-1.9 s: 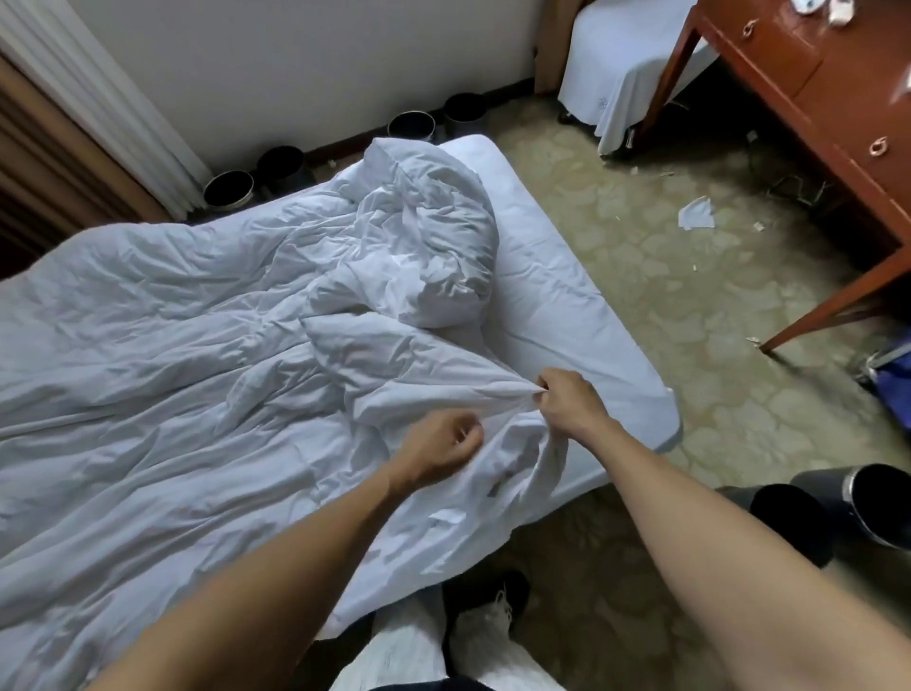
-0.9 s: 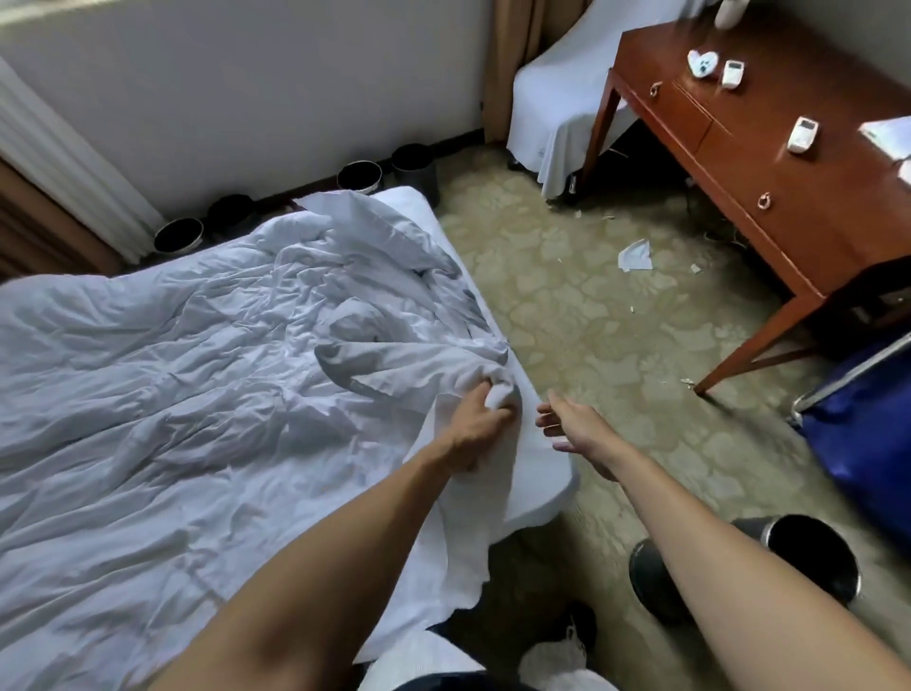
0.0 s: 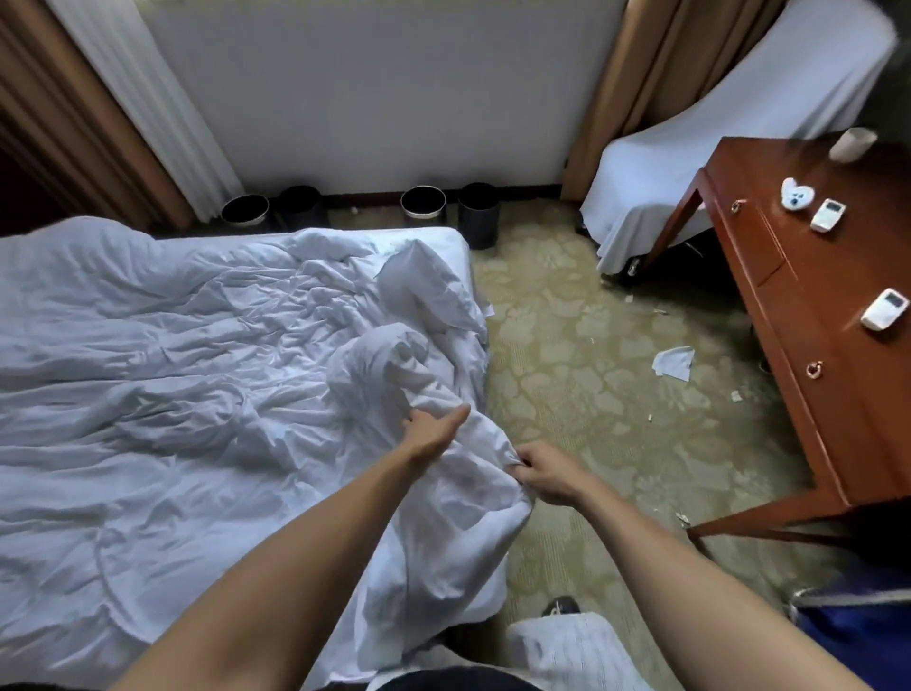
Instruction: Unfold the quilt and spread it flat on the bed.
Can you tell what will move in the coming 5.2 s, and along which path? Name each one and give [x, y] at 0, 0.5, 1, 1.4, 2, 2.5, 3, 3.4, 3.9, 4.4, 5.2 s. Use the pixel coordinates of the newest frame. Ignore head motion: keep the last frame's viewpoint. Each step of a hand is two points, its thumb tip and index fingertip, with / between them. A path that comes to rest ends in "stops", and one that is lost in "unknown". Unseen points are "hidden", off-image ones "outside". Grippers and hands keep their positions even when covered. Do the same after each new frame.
white quilt: [199, 413] [270, 369] [278, 343] [260, 309] [249, 293] [299, 306] [322, 298] [313, 288] [317, 215] [343, 157] [393, 137]
left hand: [469, 400]/[425, 419] [493, 376]/[495, 373] [510, 335]/[507, 346] [498, 286]/[490, 302] [453, 276]/[432, 286] [470, 286]/[472, 293] [470, 293]/[463, 297] [467, 284]/[455, 288] [490, 220]/[452, 233] [488, 167]/[486, 177] [489, 110]/[487, 122]
right hand: [505, 464]/[528, 482] [579, 378]/[564, 389] [553, 325]/[543, 332] [492, 290]/[492, 301] [477, 275]/[472, 274] [483, 254]/[482, 261] [472, 272]/[461, 268] [458, 277]/[462, 279] [472, 206]/[483, 195] [486, 149]/[498, 145] [479, 105]/[492, 99]

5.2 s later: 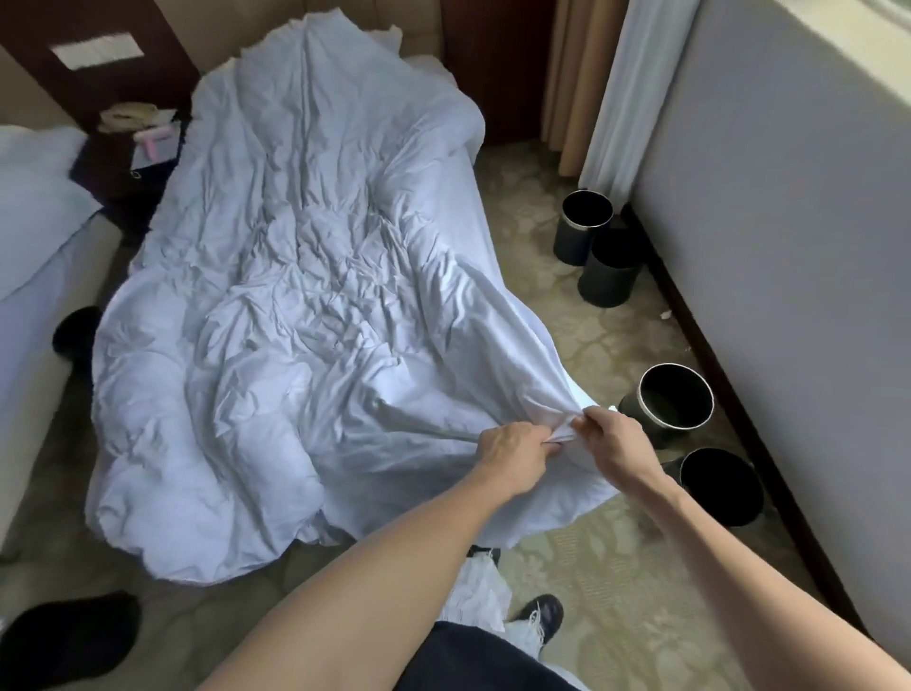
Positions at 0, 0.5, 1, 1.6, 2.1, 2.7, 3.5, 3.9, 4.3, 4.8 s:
white quilt: [306, 292] [342, 244] [398, 230] [461, 213] [287, 310] stops
left hand: [553, 438]/[545, 441] [645, 368]/[632, 376] [707, 284]/[692, 289] [697, 302]/[684, 304] [667, 300]/[656, 305] [594, 235]/[586, 238] [525, 153]/[519, 162] [494, 112]/[488, 120] [451, 113]/[447, 122] [433, 146]/[431, 156]
right hand: [578, 419]/[600, 441] [670, 350]/[686, 369] [724, 267]/[744, 281] [749, 283]/[735, 291] [735, 272]/[723, 277] [648, 210]/[637, 218] [577, 124]/[570, 131] [544, 84]/[537, 94] [489, 81]/[484, 91] [456, 106]/[452, 115]

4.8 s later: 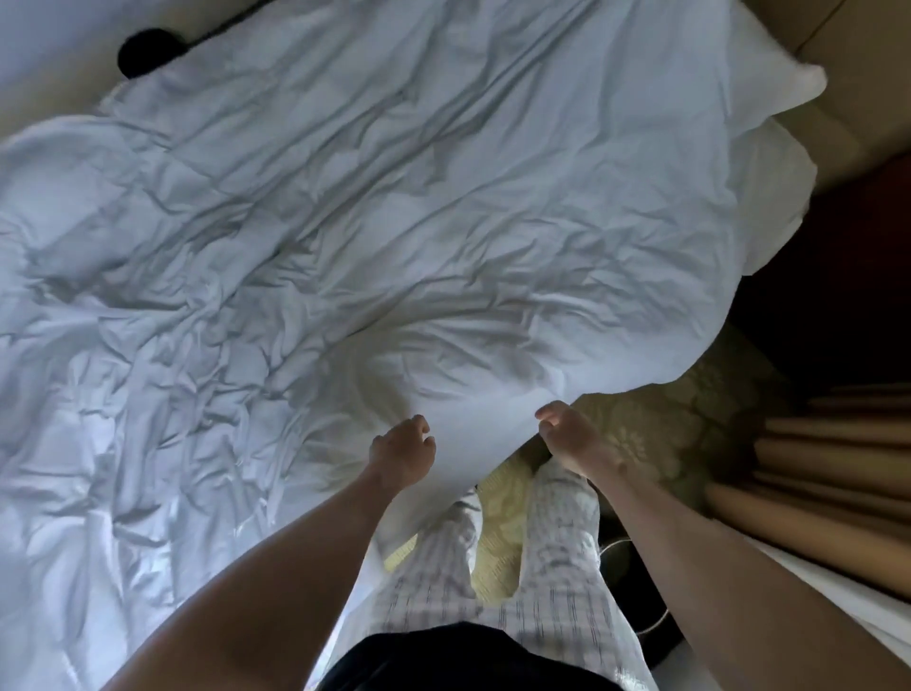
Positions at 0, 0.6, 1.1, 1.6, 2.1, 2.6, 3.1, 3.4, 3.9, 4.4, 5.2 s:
white quilt: [313, 249] [389, 247] [376, 239] [384, 258] [507, 235] [566, 198] [542, 238] [567, 221] [649, 175] [703, 194] [811, 104]
left hand: [426, 435]/[424, 428] [453, 369]/[446, 393] [485, 366]/[493, 383] [554, 365]/[556, 380] [772, 278]/[700, 254] [748, 234]/[743, 231] [753, 242]/[768, 250] [760, 262]/[756, 259] outside/[898, 108] outside outside
right hand: [547, 422]/[535, 416] [557, 340]/[558, 353] [624, 308]/[615, 314] [737, 236]/[721, 244] [815, 145]/[790, 167] [814, 135]/[799, 152] [767, 185]/[761, 191] outside/[901, 116] outside [892, 132]/[871, 158] outside

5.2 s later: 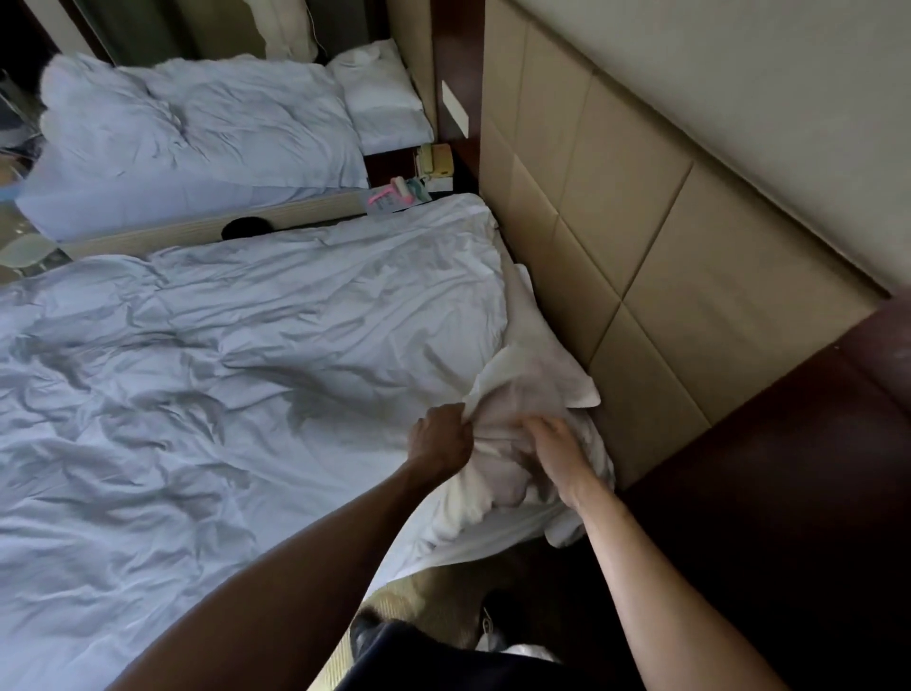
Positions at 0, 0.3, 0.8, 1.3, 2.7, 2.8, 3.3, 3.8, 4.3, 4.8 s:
white quilt: [228, 406] [215, 413] [231, 397] [324, 350] [463, 314] [458, 308] [449, 309] [398, 297] [357, 298] [344, 292]
left hand: [465, 423]/[467, 426] [443, 413]/[457, 420] [513, 435]/[509, 429] [582, 432]/[603, 422] [700, 518]/[711, 524] [690, 522]/[702, 528] [608, 464]/[609, 444] [596, 435]/[613, 426] [507, 406]/[527, 383] [519, 327]/[514, 317]
right hand: [522, 424]/[510, 430] [533, 431]/[505, 457] [610, 408]/[587, 406] [630, 468]/[642, 486] [701, 555]/[744, 533] [672, 524]/[696, 525] [697, 555]/[696, 555] [625, 462]/[642, 431] [571, 421]/[570, 404] [563, 399]/[571, 395]

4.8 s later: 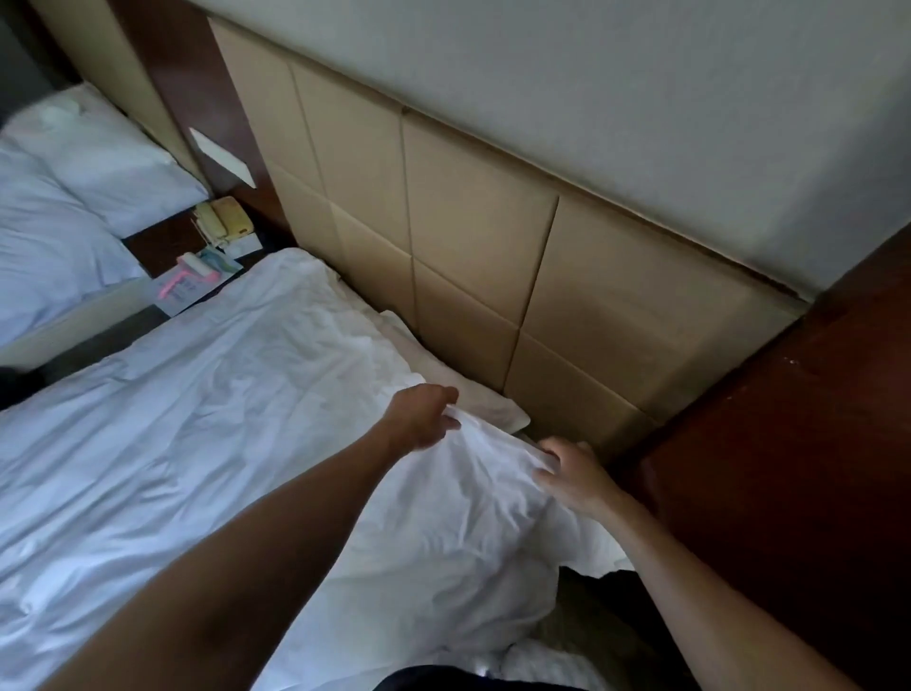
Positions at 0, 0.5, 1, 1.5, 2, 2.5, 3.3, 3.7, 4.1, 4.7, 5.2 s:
white quilt: [199, 456] [126, 489] [129, 488] [139, 650] [139, 650] [139, 650] [139, 650] [139, 650] [139, 650] outside outside
left hand: [457, 418]/[448, 411] [401, 420]/[397, 403] [394, 304]/[392, 278] [347, 425]/[341, 413] [315, 551]/[299, 532] outside outside outside outside outside outside
right hand: [537, 472]/[536, 458] [455, 416]/[447, 421] [475, 360]/[471, 352] [433, 393]/[423, 383] [354, 478]/[336, 470] outside outside outside outside outside outside

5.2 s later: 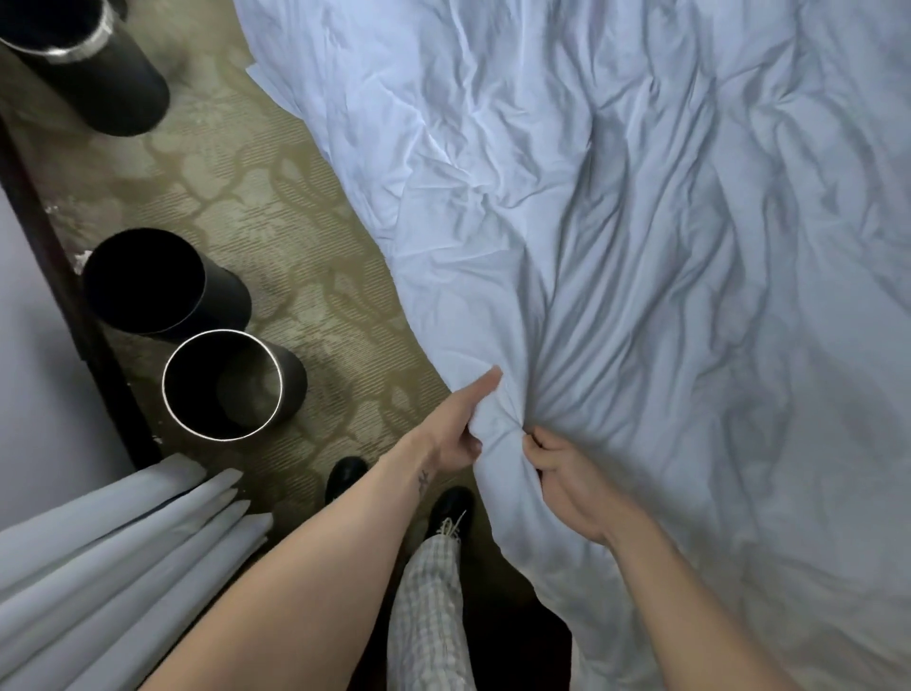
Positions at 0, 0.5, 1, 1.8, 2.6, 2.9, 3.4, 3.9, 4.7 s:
white quilt: [669, 271] [636, 287] [570, 97] stops
left hand: [504, 371]/[518, 393] [443, 375]/[424, 392] [417, 441]/[409, 420] [445, 420]/[440, 355] outside outside outside outside outside
right hand: [517, 437]/[494, 425] [490, 445]/[487, 440] [496, 486]/[493, 454] [556, 469]/[534, 404] outside outside outside outside outside

